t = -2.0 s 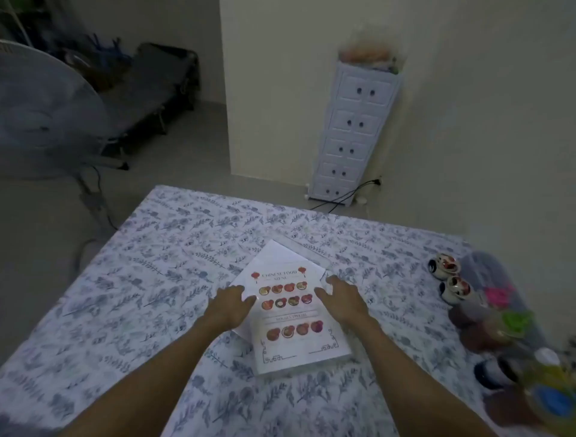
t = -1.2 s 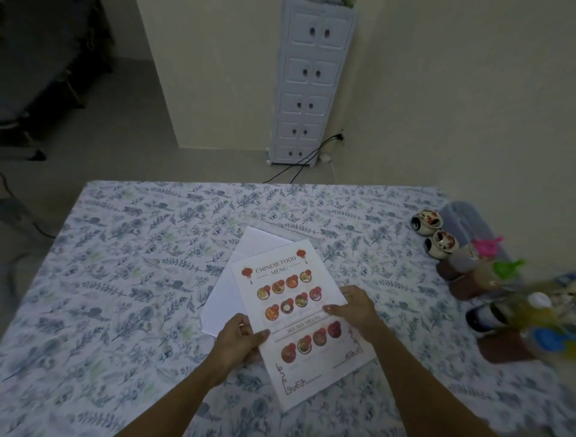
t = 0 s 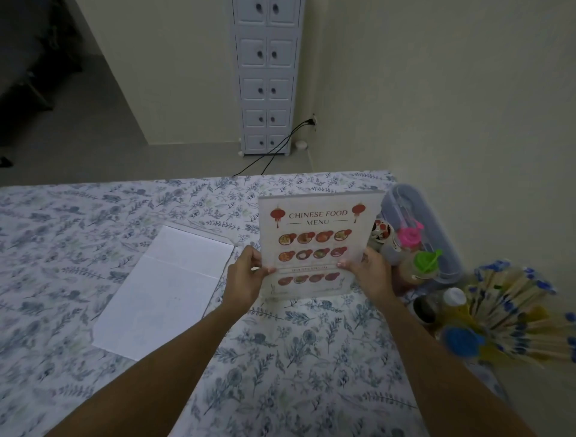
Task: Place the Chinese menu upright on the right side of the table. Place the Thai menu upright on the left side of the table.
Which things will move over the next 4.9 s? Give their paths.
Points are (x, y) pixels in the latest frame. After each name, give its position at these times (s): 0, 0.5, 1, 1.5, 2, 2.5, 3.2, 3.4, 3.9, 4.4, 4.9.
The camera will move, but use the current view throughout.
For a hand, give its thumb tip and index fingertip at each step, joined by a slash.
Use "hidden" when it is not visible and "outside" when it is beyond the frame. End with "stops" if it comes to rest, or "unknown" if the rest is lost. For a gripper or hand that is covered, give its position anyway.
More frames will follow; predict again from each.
Thai food menu in a clear stand: (167, 291) (167, 291) (169, 290) (190, 291) (185, 287) (167, 294) (142, 255) (132, 259) (111, 267) (104, 269) (95, 274)
left hand: (272, 267)/(259, 265) (265, 279)/(257, 250) (183, 315)/(191, 269) (117, 314)/(114, 278) (111, 302)/(117, 286) (89, 298)/(94, 279) (43, 278)/(52, 272) (38, 282)/(28, 286) (13, 295)/(13, 300) (22, 301)/(21, 302) (23, 317)/(24, 296)
right hand: (339, 266)/(346, 251) (333, 276)/(362, 256) (259, 314)/(298, 287) (158, 328)/(201, 305) (146, 320)/(200, 300) (184, 313)/(186, 292) (163, 266)/(158, 272) (163, 265)/(165, 275) (155, 271)/(153, 281) (146, 271)/(154, 281) (138, 288)/(160, 274)

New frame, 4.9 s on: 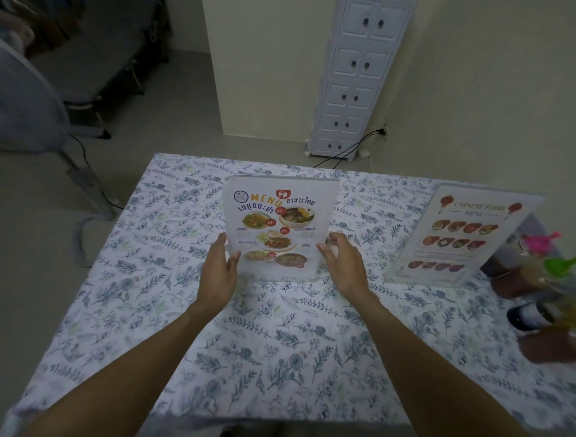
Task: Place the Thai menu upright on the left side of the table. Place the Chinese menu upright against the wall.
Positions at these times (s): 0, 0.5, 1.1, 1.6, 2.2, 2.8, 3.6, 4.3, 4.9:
Chinese food menu in a clear stand: (455, 238) (455, 238) (455, 238) (455, 238) (453, 198) (493, 139) (483, 158) stops
left hand: (239, 251)/(230, 236) (306, 277)/(298, 247) (409, 269)/(396, 238) (430, 248)/(414, 234) (426, 200)/(427, 193) (462, 152)/(460, 146) (459, 166)/(453, 160) (459, 169)/(450, 160) (475, 181)/(447, 164)
right hand: (320, 245)/(328, 238) (349, 271)/(364, 251) (465, 278)/(481, 263) (486, 255)/(486, 246) (480, 213)/(485, 216) (516, 157)/(526, 161) (505, 174)/(507, 179) (502, 176)/(507, 179) (511, 189)/(525, 179)

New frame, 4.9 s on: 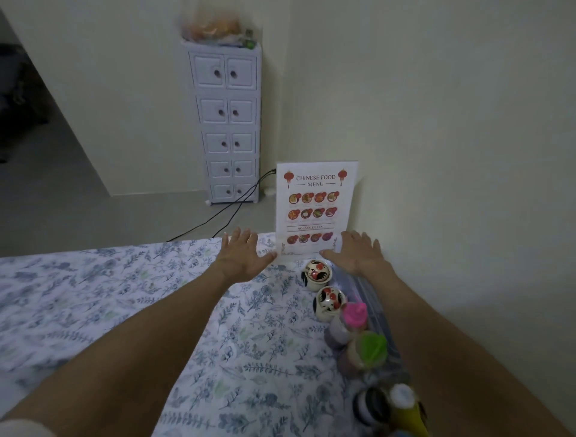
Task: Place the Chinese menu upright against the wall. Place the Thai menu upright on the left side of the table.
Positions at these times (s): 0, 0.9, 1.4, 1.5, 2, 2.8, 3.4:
left hand: (274, 251)/(253, 230) outside outside outside outside outside outside
right hand: (321, 250)/(343, 231) outside outside outside (9, 410)/(36, 391) outside outside

